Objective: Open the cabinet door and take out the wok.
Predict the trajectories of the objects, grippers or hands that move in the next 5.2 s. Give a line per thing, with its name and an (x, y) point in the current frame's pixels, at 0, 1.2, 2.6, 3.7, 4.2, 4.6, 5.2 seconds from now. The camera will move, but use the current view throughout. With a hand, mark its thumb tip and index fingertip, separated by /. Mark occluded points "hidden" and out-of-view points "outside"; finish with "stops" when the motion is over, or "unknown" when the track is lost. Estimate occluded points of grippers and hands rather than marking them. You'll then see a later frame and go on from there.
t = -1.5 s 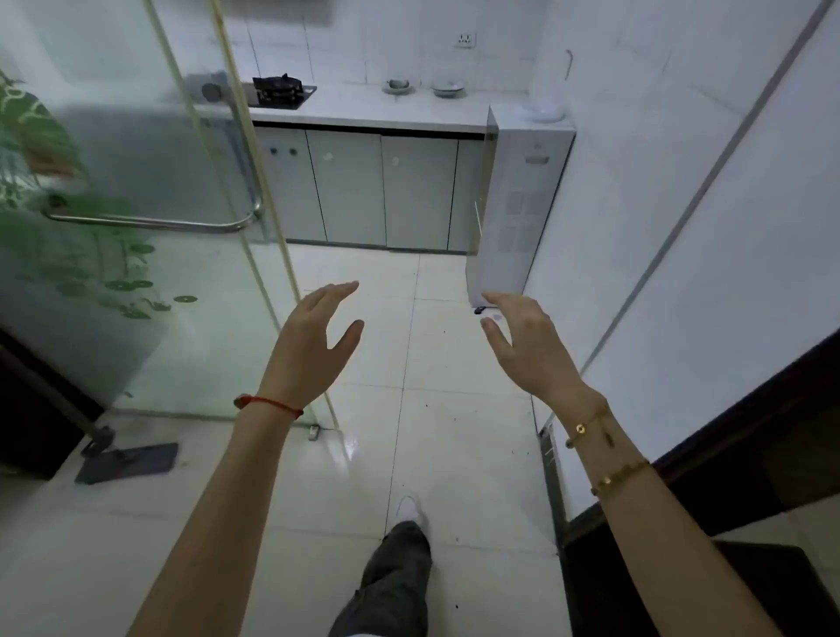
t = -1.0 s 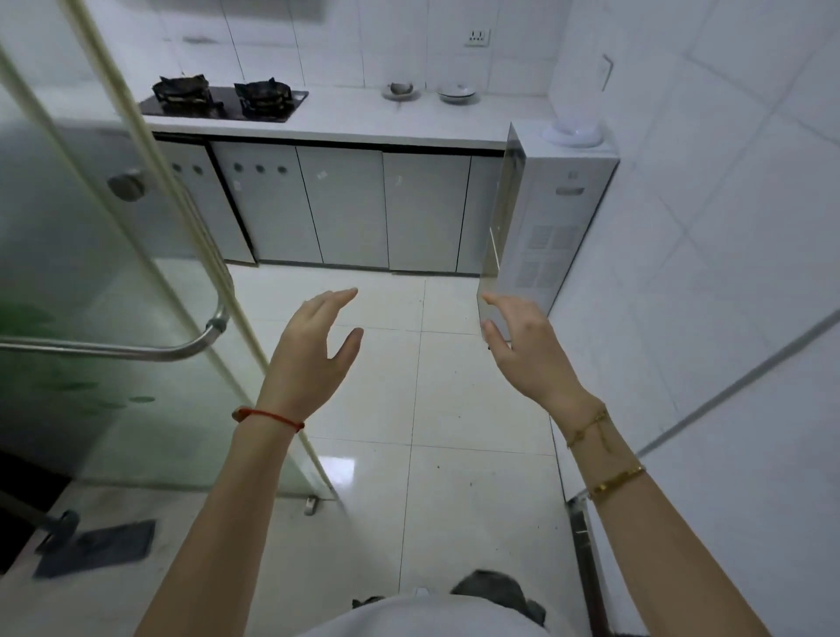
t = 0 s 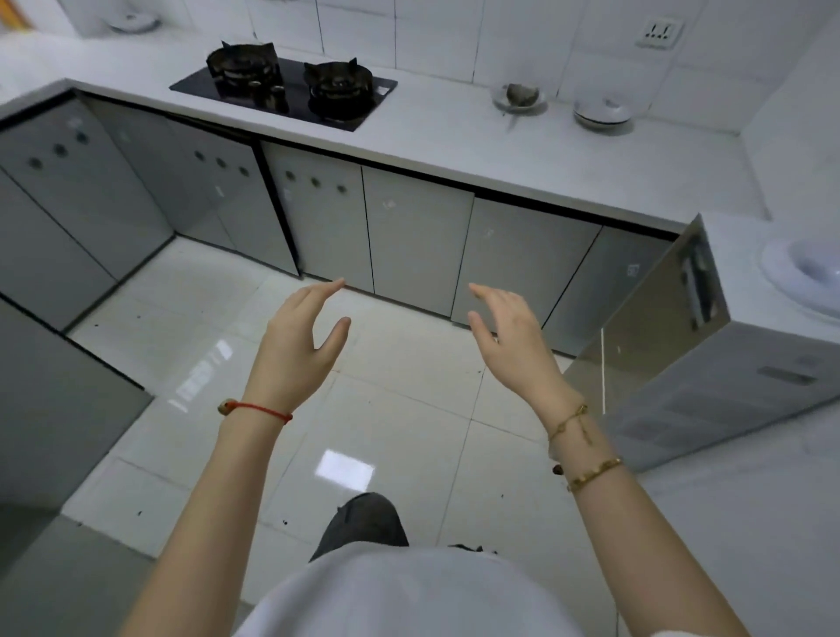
gray cabinet door with black trim: (521, 269) (521, 269) (521, 269) (531, 267) (524, 281) (526, 310) (574, 332)
left hand: (343, 321)/(341, 283) (389, 142)/(394, 129) (435, 254)/(439, 241) (468, 230)/(470, 210) (468, 246)/(473, 238) (480, 277)/(484, 270) (522, 320)/(529, 311)
right hand: (473, 313)/(472, 288) (444, 165)/(450, 160) (453, 262)/(460, 253) (474, 199)/(488, 192) (469, 218)/(486, 212) (481, 249)/(492, 242) (534, 295)/(545, 285)

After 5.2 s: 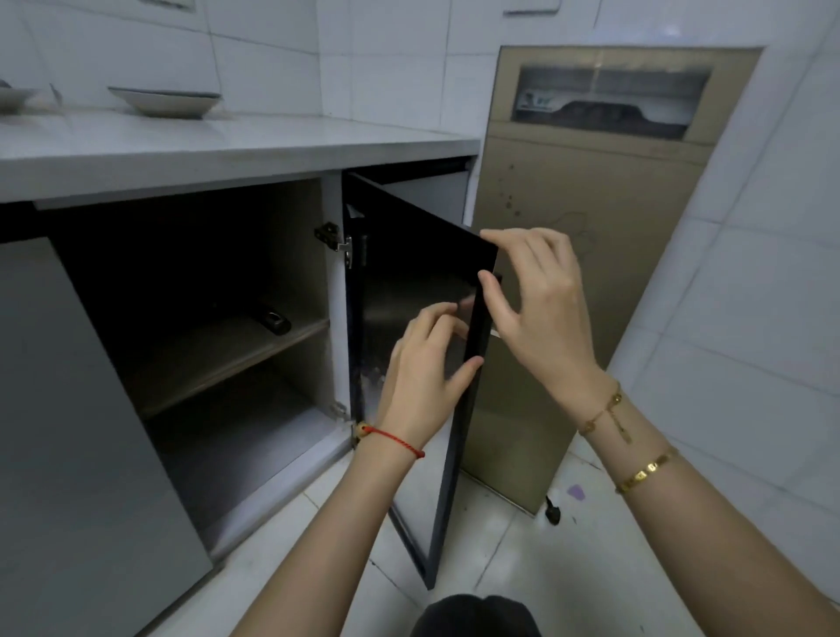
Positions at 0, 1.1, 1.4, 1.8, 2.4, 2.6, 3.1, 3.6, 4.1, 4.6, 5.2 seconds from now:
gray cabinet door with black trim: (411, 368) (433, 346) (435, 350) (453, 334) stops
black wok with long handle: (190, 273) (190, 273) (190, 273) (190, 273) (190, 273) (190, 273) (190, 273) (190, 273) (190, 273) (230, 304) (280, 313)
left hand: (480, 358)/(468, 332) (527, 344)/(521, 294) (485, 345)/(473, 302) (373, 375)/(358, 331) (250, 394)/(231, 359) (239, 359)/(219, 335) (220, 305)/(219, 310) (223, 296)/(238, 297) (243, 325)/(248, 332) (267, 358)/(275, 356) (339, 430)/(359, 423)
right hand: (490, 271)/(491, 234) (566, 248)/(571, 207) (562, 254)/(570, 208) (478, 267)/(480, 226) (289, 333)/(294, 309) (273, 312)/(278, 294) (238, 298)/(243, 300) (223, 312)/(229, 319) (237, 344)/(242, 341) (265, 379)/(263, 384) (341, 463)/(332, 479)

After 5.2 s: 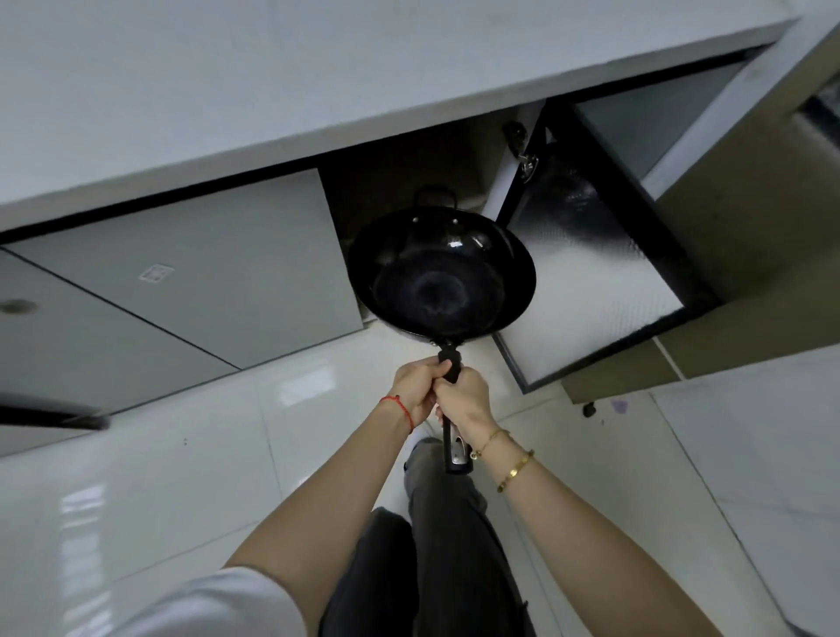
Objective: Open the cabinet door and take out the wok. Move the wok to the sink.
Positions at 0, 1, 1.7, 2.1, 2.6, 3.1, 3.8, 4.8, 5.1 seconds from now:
black wok with long handle: (441, 273) (462, 242) outside hidden hidden hidden hidden hidden hidden
left hand: (448, 368)/(461, 369) (547, 604)/(548, 531) outside/(322, 570) outside unknown
right hand: (443, 385)/(436, 390) outside/(509, 609) outside outside unknown

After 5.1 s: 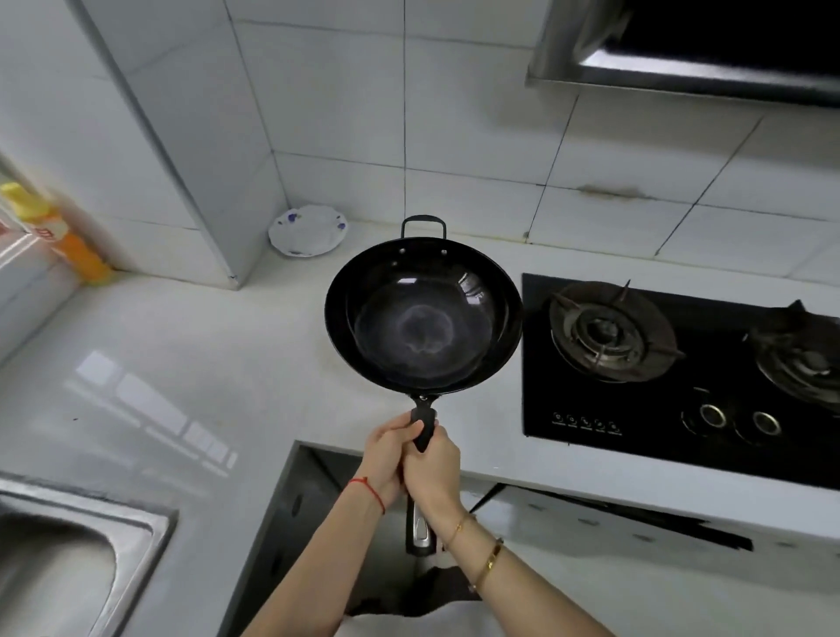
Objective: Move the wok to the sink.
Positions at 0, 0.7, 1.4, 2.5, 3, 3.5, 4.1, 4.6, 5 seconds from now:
black wok with long handle: (423, 317) (440, 299) (437, 301) (440, 308) (440, 308) (440, 308) (437, 301) (437, 301) (431, 305)
left hand: (423, 429)/(433, 416) (432, 398)/(439, 386) (427, 403)/(439, 399) (388, 426)/(382, 396) (391, 436)/(387, 407) (398, 409)/(397, 393) (435, 398)/(438, 414) (433, 403)/(440, 407) (436, 410)/(444, 407)
right hand: (410, 435)/(411, 427) (424, 403)/(428, 396) (418, 408)/(433, 418) (480, 428)/(488, 399) (482, 436)/(489, 407) (457, 412)/(468, 387) (422, 415)/(427, 419) (420, 411)/(420, 412) (424, 419)/(424, 414)

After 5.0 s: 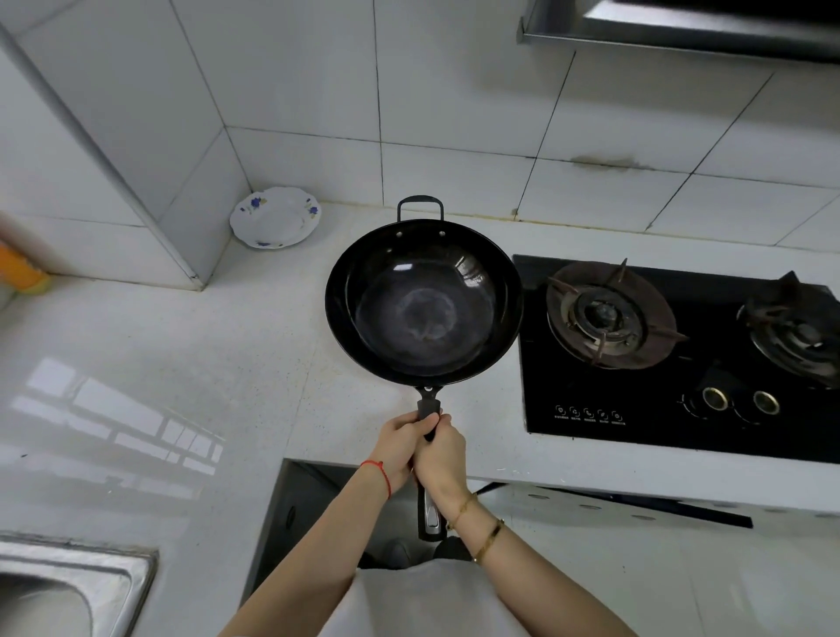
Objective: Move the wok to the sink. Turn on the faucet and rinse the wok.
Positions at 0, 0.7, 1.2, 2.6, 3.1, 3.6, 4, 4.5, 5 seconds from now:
black wok with long handle: (424, 303) (326, 364) (169, 573) outside outside outside outside outside outside
left hand: (438, 421)/(445, 415) (419, 480)/(424, 472) (350, 612)/(355, 599) outside outside outside outside outside outside
right hand: (424, 429)/(424, 423) (402, 497)/(394, 492) outside outside outside outside outside outside outside

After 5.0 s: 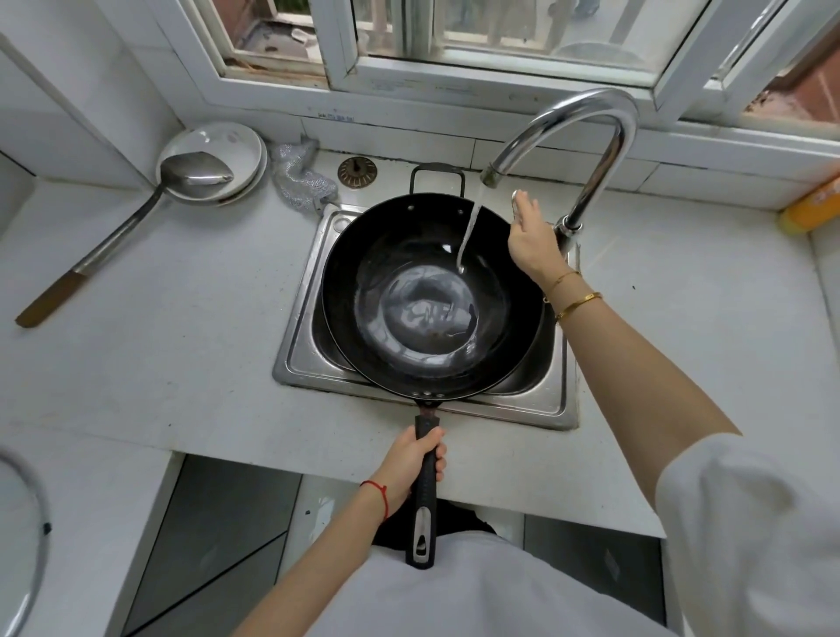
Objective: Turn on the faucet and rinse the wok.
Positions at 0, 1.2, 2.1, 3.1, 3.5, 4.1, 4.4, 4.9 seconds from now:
black wok with long handle: (432, 298) (426, 307) (409, 300) (399, 303) (386, 289) (379, 262) (380, 260) (408, 291)
chrome faucet lever: (518, 213) (518, 231) stops
left hand: (442, 433)/(441, 438) (432, 430)/(448, 441) (439, 448)/(448, 447) (441, 442)/(451, 441) (431, 431)/(433, 447) (414, 409)/(410, 426) (419, 408)/(417, 429) (435, 421)/(455, 436)
right hand: (520, 222)/(518, 196) (410, 452)/(408, 450) (414, 458)/(411, 452) (417, 458)/(413, 454) (399, 459)/(407, 466) (384, 421)/(393, 464) (386, 423)/(388, 448) (412, 458)/(409, 456)

